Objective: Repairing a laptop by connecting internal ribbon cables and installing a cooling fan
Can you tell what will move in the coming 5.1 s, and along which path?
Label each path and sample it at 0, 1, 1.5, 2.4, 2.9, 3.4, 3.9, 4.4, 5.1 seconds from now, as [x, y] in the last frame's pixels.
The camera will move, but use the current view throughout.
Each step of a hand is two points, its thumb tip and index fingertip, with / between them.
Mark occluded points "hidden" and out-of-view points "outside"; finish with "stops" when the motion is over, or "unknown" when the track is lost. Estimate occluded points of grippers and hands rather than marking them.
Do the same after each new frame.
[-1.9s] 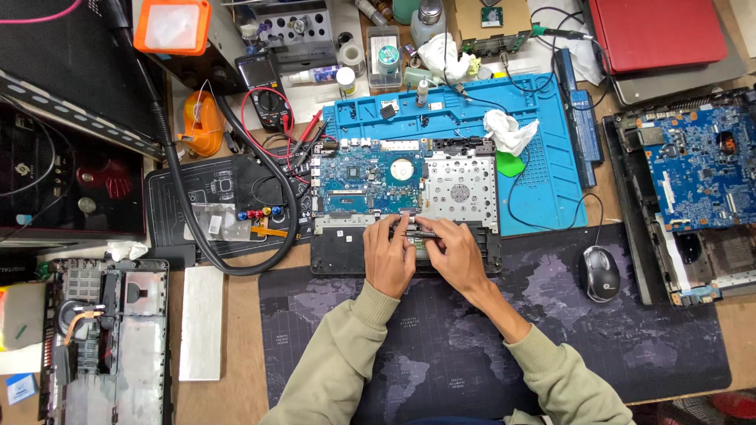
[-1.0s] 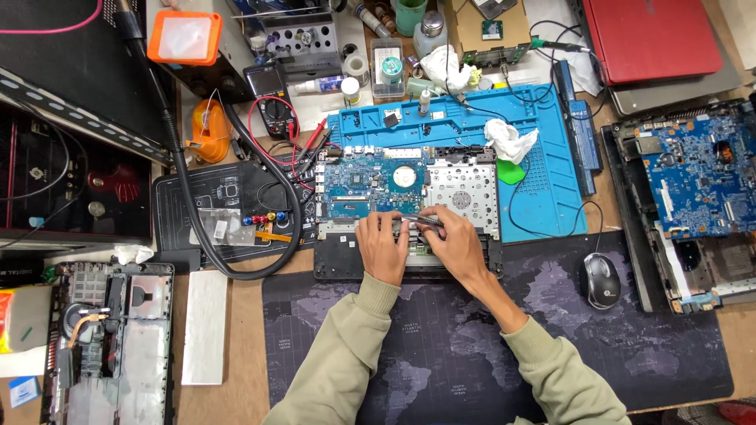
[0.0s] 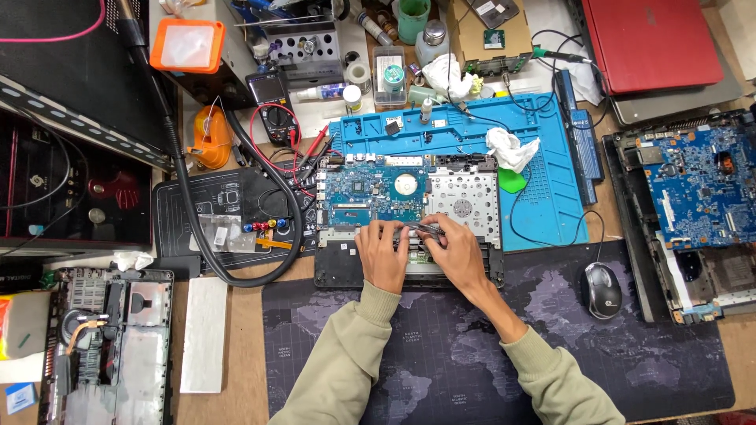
dark metal tweezers: [426, 230] [426, 234] [426, 232] [423, 248] [423, 248] [423, 233] stops
left hand: [406, 229]/[400, 230] [407, 235]/[400, 232] [405, 239]/[399, 232] [402, 240]/[402, 232] [400, 243]/[403, 231] [405, 236]/[400, 229] [405, 231]/[402, 230] [399, 224]/[400, 224] [402, 224]/[400, 223]
right hand: [419, 236]/[420, 226] [417, 241]/[422, 228] [417, 239]/[422, 227] [426, 253]/[420, 234] [424, 255]/[417, 233] [417, 238]/[421, 226] stops

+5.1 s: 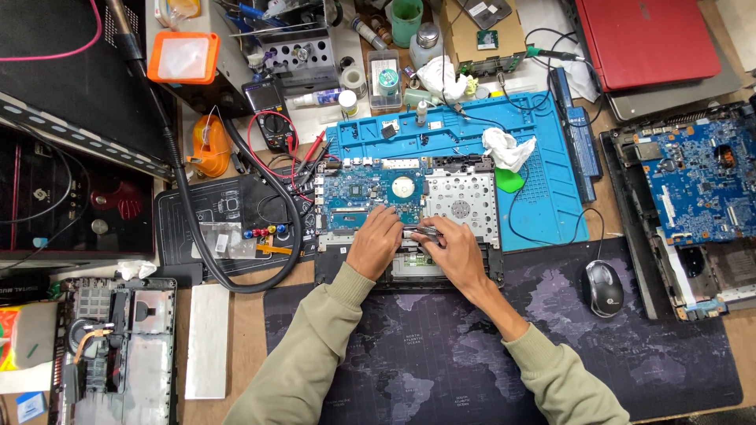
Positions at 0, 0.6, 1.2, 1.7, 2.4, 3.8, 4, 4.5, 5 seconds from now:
open laptop chassis with blue motherboard: [409, 222] [409, 222] [409, 222] [409, 222] [409, 222] [409, 222] [409, 222] [408, 226] [422, 234]
dark metal tweezers: [425, 231] [418, 241] [415, 244] [415, 242] [431, 218] [454, 225] [491, 218] [492, 220] [513, 211]
left hand: [401, 227]/[400, 226] [402, 228]/[403, 226] [402, 228]/[402, 226] [401, 229]/[402, 225] [401, 228]/[403, 225] [357, 238]/[355, 225] [335, 245]/[326, 230] [336, 236]/[325, 221] [340, 244]/[336, 235]
right hand: [414, 238]/[417, 228] [426, 236]/[420, 227] [425, 238]/[420, 226] [426, 239]/[422, 224] [425, 229]/[420, 225] [451, 236]/[450, 230] [489, 231]/[483, 236] [485, 228]/[476, 237] [504, 229]/[493, 236]

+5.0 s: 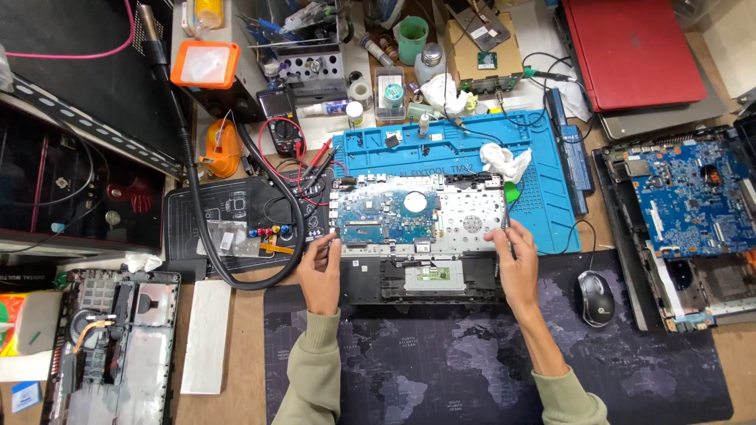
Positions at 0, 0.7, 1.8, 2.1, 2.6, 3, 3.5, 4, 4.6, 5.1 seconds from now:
open laptop chassis with blue motherboard: [419, 237] [430, 254] stops
dark metal tweezers: [506, 216] [516, 239] [426, 234] [422, 223] [386, 195] [373, 190] [364, 191] stops
left hand: [340, 242]/[336, 233] [337, 258]/[344, 254] [333, 259]/[343, 255] [338, 245]/[344, 239] [357, 199]/[350, 189] [354, 201]/[353, 200] [354, 200]/[354, 201] [346, 199]/[345, 202] [350, 215]/[350, 204] [350, 215]/[353, 203]
right hand: [497, 233]/[486, 239] [508, 249]/[496, 248] [434, 242]/[430, 239] [411, 232]/[415, 227] [395, 196]/[391, 195] [371, 200]/[369, 190] [368, 201]/[367, 195] [363, 198]/[358, 190] [355, 199]/[356, 196] [356, 195]/[355, 193]

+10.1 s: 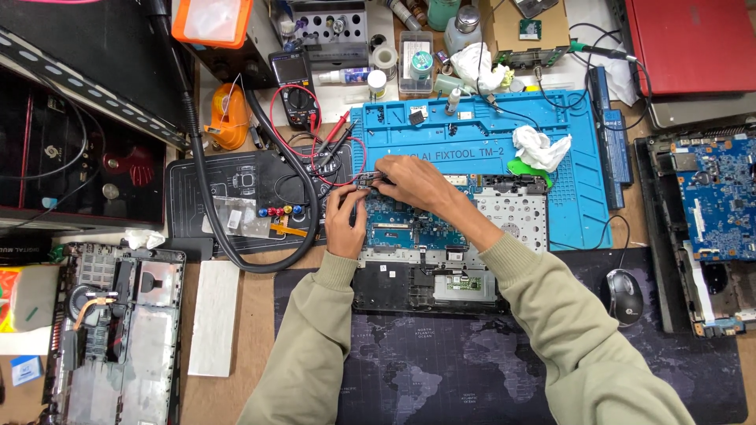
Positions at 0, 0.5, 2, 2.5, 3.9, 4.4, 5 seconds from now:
right hand: [382, 186]/[374, 173] [382, 182]/[375, 175] [383, 186]/[380, 184] [386, 186]/[375, 175] [404, 196]/[383, 185] stops

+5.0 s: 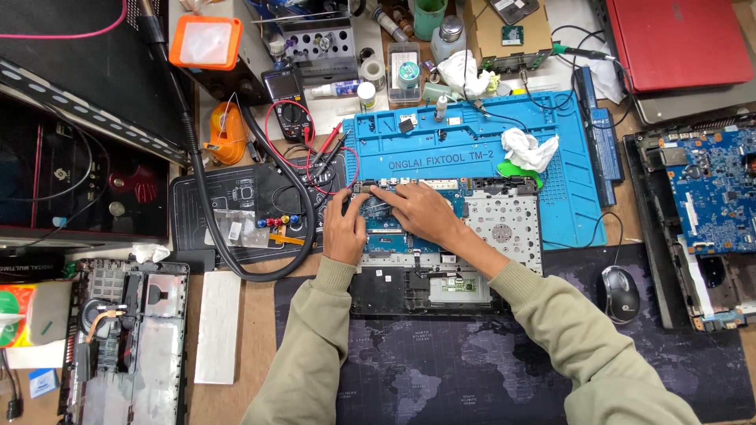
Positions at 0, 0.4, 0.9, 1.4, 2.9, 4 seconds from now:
right hand: [392, 205]/[373, 191] [393, 204]/[372, 190] [394, 203]/[372, 189] [395, 203]/[376, 189] [338, 51]/[334, 23] [315, 73]/[322, 35]

